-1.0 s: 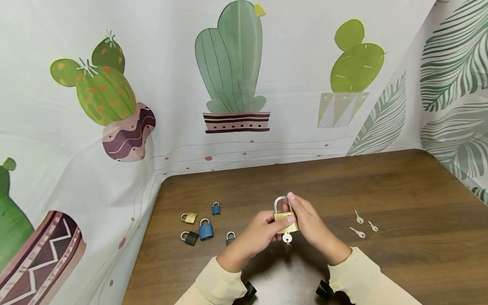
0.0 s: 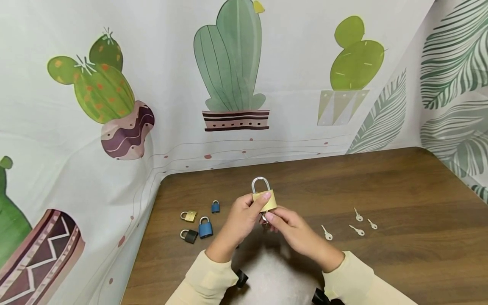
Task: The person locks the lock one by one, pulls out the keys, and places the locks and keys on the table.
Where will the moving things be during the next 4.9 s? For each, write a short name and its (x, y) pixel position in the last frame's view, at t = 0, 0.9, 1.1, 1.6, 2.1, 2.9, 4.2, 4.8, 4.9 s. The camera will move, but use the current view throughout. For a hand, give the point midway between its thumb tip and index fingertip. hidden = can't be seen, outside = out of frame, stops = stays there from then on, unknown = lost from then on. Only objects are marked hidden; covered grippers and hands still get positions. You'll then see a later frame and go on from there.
large brass padlock: (264, 198) (264, 197) (264, 197) (266, 197) (265, 196) (264, 195) (255, 191) stops
bunch of silver keys: (265, 219) (270, 214) (271, 214) (273, 213) (273, 213) (274, 212) (270, 218) stops
left hand: (265, 201) (265, 199) (265, 200) (263, 204) (263, 203) (263, 200) (254, 194) stops
right hand: (260, 218) (263, 219) (265, 219) (265, 218) (268, 219) (270, 219) (268, 223) stops

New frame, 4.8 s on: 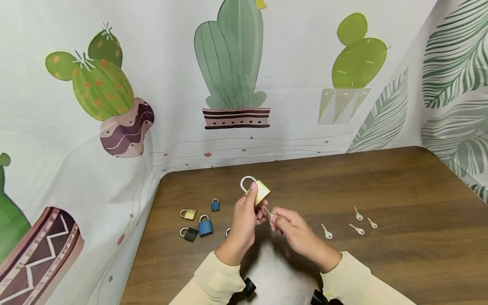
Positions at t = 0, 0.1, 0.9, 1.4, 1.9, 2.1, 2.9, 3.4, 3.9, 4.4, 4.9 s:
large brass padlock: (257, 191) (257, 190) (248, 188) (230, 195) (215, 213) (211, 220) (204, 252) (204, 262) stops
bunch of silver keys: (271, 216) (271, 215) (288, 200) (299, 199) (315, 192) (318, 191) (320, 204) (321, 206) (327, 215) stops
left hand: (254, 193) (254, 193) (246, 191) (228, 199) (213, 217) (208, 225) (200, 257) (200, 268) (200, 268) (197, 267) (194, 266)
right hand: (267, 223) (268, 221) (280, 206) (292, 206) (306, 198) (309, 197) (312, 206) stops

